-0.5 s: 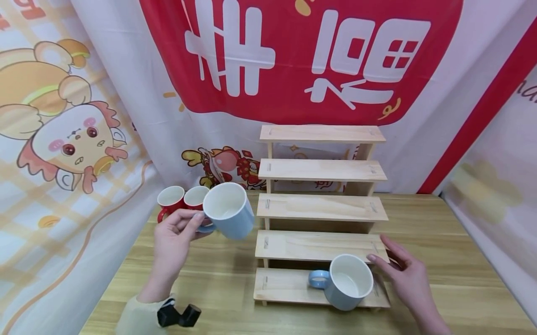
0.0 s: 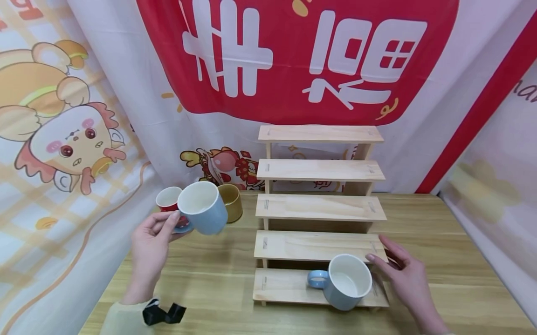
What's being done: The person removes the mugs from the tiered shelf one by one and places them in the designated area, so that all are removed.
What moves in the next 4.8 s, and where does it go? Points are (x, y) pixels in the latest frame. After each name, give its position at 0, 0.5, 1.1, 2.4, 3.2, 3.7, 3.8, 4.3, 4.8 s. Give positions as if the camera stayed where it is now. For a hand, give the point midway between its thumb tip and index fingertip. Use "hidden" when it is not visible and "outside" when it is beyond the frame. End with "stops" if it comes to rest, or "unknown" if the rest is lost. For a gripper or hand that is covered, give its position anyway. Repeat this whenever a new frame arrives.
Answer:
light blue mug: (202, 207) (186, 212) (172, 227) (161, 238) stops
left hand: (176, 213) (162, 219) (150, 236) (150, 232) (252, 228) (306, 267) (311, 272) (321, 276) (322, 271)

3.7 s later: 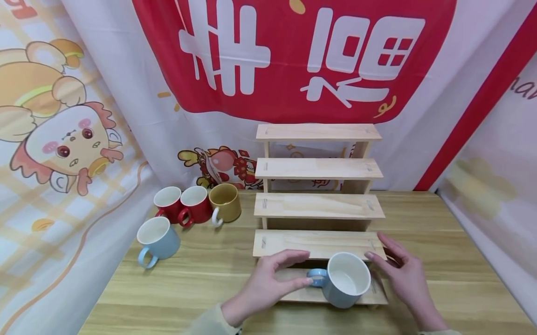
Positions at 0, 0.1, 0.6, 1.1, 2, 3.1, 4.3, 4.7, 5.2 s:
light blue mug: (346, 280) (346, 280) (345, 280) (346, 280) (346, 280) (330, 269) (200, 219) (193, 228) (190, 234)
left hand: (305, 266) (310, 270) (320, 274) (321, 270) (321, 273) (302, 267) (177, 231) (173, 237) (173, 243)

